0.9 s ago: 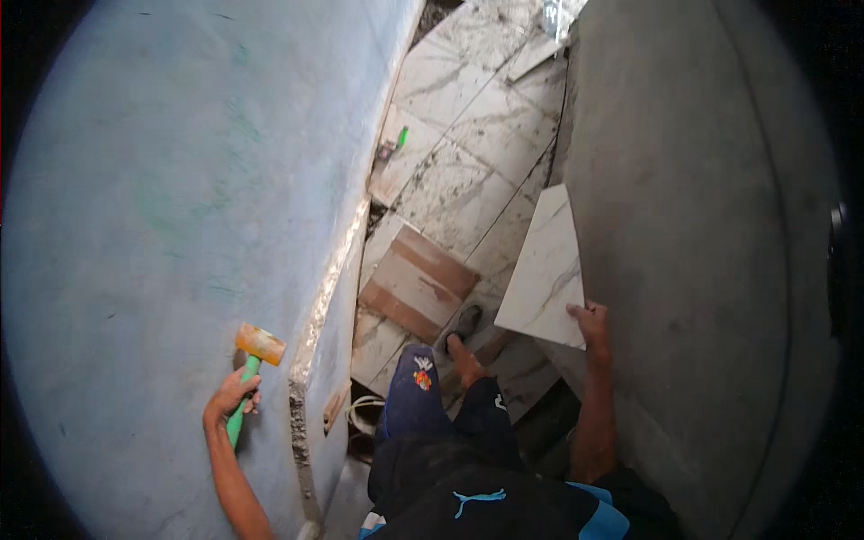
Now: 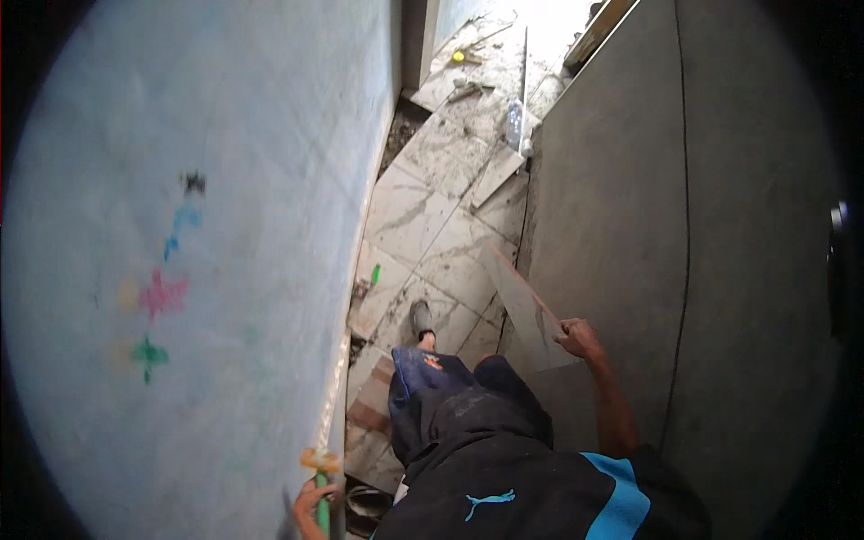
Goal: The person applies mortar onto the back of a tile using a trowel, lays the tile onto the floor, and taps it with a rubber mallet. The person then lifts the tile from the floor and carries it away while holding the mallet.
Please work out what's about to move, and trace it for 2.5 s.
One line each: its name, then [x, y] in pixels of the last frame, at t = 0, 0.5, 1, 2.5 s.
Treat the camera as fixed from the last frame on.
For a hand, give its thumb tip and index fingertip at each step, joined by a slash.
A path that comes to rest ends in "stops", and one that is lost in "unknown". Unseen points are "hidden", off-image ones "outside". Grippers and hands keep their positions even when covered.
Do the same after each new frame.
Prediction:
orange rubber mallet with green handle: [321, 478] [378, 234] [391, 180] [500, 174]
cut white marble-pattern tile: [527, 310] [495, 180] [513, 63] [425, 91]
left hand: [335, 485]/[329, 484] [409, 233]/[388, 220] [412, 169]/[403, 183] [503, 163]/[513, 169]
right hand: [558, 336]/[561, 333] [562, 186]/[564, 187] [560, 59]/[556, 59] [428, 59]/[426, 56]

